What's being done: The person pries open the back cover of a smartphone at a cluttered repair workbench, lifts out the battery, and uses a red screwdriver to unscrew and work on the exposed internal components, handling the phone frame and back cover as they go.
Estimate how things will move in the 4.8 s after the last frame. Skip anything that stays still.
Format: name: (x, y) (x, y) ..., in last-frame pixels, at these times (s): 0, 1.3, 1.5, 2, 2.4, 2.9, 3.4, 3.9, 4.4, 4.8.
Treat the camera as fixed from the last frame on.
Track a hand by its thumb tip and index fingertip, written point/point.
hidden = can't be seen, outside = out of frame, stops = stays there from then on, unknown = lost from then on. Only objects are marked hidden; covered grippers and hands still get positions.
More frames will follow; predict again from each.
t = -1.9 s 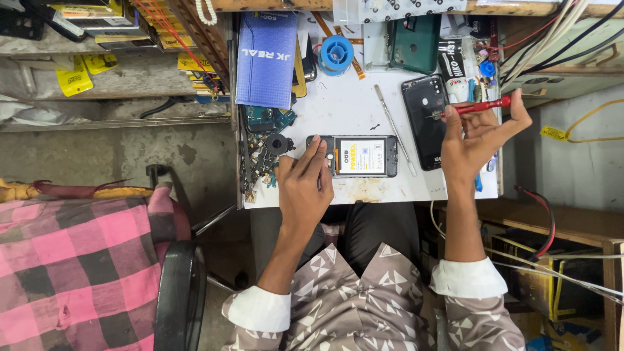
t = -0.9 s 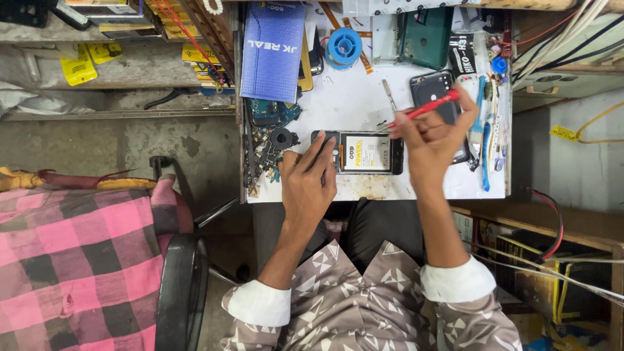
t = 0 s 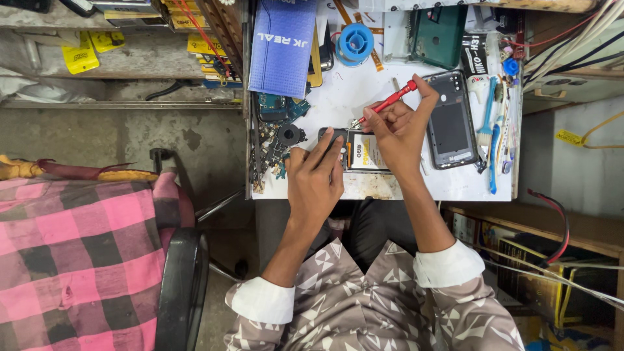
red screwdriver: (386, 102) (359, 123) (358, 121) (357, 116) (360, 116) (365, 110) (360, 120) (446, 101) (493, 104) (494, 106)
right hand: (368, 110)/(411, 78) (354, 128)/(362, 103) (353, 131)/(365, 107) (345, 125)/(357, 113) (352, 124)/(367, 98) (354, 121)/(372, 98) (366, 124)/(362, 101) (427, 105)/(482, 87) (480, 102)/(533, 100) (476, 103)/(532, 101)

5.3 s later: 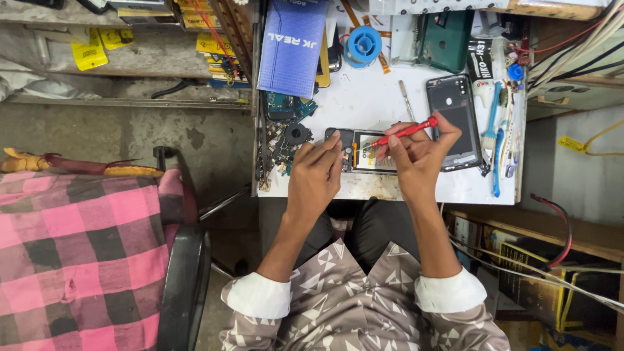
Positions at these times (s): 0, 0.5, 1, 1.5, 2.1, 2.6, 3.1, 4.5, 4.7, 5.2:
red screwdriver: (402, 133) (397, 150) (392, 151) (394, 151) (393, 151) (395, 152) (395, 152) (360, 167) stops
right hand: (392, 137)/(431, 115) (381, 158)/(420, 130) (379, 159)/(417, 131) (381, 158)/(419, 132) (379, 158)/(418, 131) (382, 159)/(422, 132) (381, 160)/(421, 134) (355, 174)/(367, 154) (352, 174)/(367, 163) (359, 168)/(366, 153)

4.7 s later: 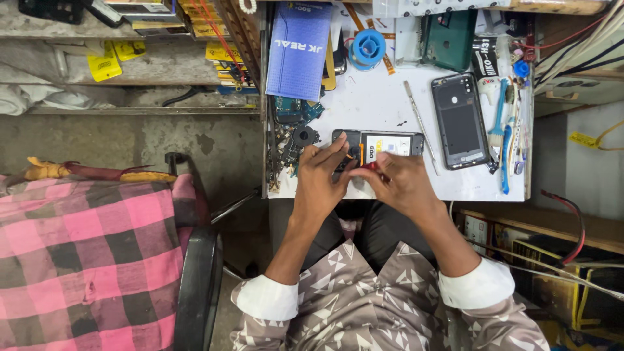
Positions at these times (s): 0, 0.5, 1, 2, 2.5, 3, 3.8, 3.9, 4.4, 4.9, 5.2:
red screwdriver: (370, 166) (369, 167) (362, 163) (526, 149) (517, 151) (468, 138) (385, 105) stops
left hand: (352, 165)/(345, 146) (350, 164)/(346, 145) (350, 167)/(346, 145) (364, 176)/(342, 148) stops
right hand: (360, 175)/(375, 163) (367, 169)/(373, 153) (361, 168)/(359, 151) (508, 150)/(573, 146) (498, 150)/(559, 147) (457, 136)/(502, 124) (368, 113)/(409, 81) stops

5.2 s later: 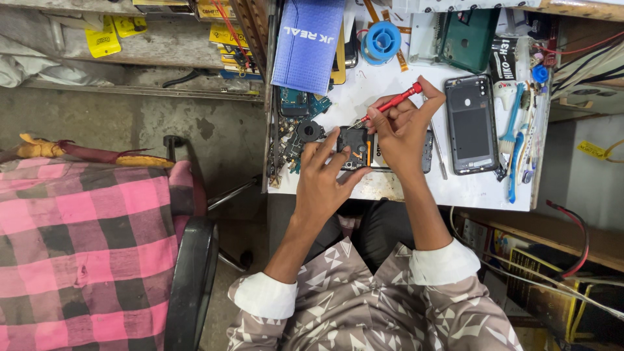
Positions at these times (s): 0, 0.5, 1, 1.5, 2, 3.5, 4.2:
red screwdriver: (391, 102) (390, 103) (387, 104) (384, 110) (383, 110) (381, 112) (378, 114)
left hand: (367, 173)/(347, 153) (347, 154)/(339, 132) (346, 151)/(344, 131) (350, 150)/(339, 136) (343, 148)/(339, 139) stops
right hand: (372, 110)/(417, 79) (371, 112)/(416, 77) (368, 115)/(413, 77) (366, 120)/(407, 84) (365, 120)/(405, 85) (364, 123)/(404, 86) (359, 126)/(399, 90)

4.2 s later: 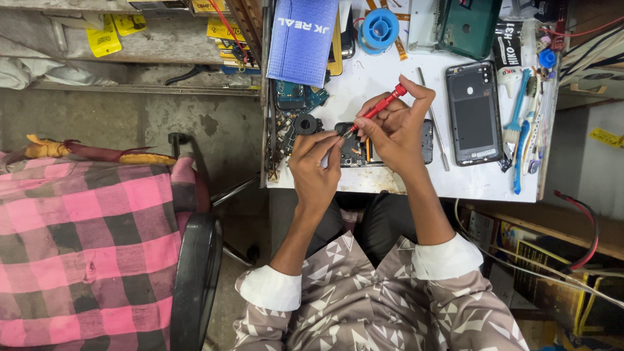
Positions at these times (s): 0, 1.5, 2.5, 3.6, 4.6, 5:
red screwdriver: (378, 106) (386, 97) (374, 107) (357, 116) (364, 113) (522, 123)
left hand: (339, 143)/(338, 136) (356, 146)/(350, 129) (356, 146)/(351, 129) (357, 146)/(350, 129) (371, 166)/(351, 130) (374, 164)/(351, 128)
right hand: (359, 119)/(399, 81) (366, 105)/(404, 74) (356, 112)/(391, 87) (358, 122)/(361, 102) (361, 116)/(362, 108) (496, 122)/(567, 123)

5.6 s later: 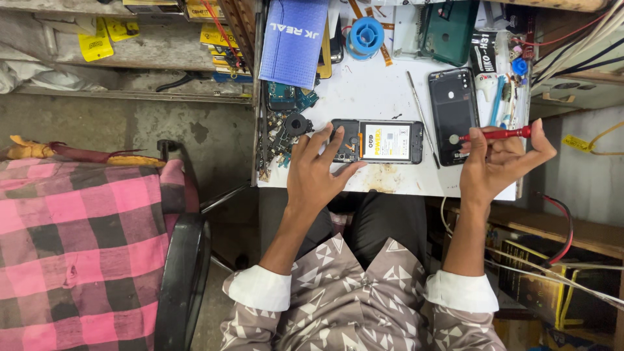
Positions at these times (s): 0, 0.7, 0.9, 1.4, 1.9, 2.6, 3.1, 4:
red screwdriver: (495, 135) (477, 143) (458, 148) (456, 148) (487, 150) (520, 164) (521, 174) (490, 170)
left hand: (362, 164)/(339, 131) (372, 170)/(357, 139) (397, 177)/(391, 149) (404, 170)/(402, 159) (423, 158)/(422, 148) (449, 133)/(454, 126) (429, 152)/(441, 152) (415, 145)/(423, 145)
right hand: (474, 134)/(531, 131) (470, 135)/(512, 133) (449, 141)/(489, 134) (443, 141)/(487, 132) (482, 139)/(521, 140) (518, 151)/(554, 161) (504, 153)/(574, 177) (465, 154)/(547, 177)

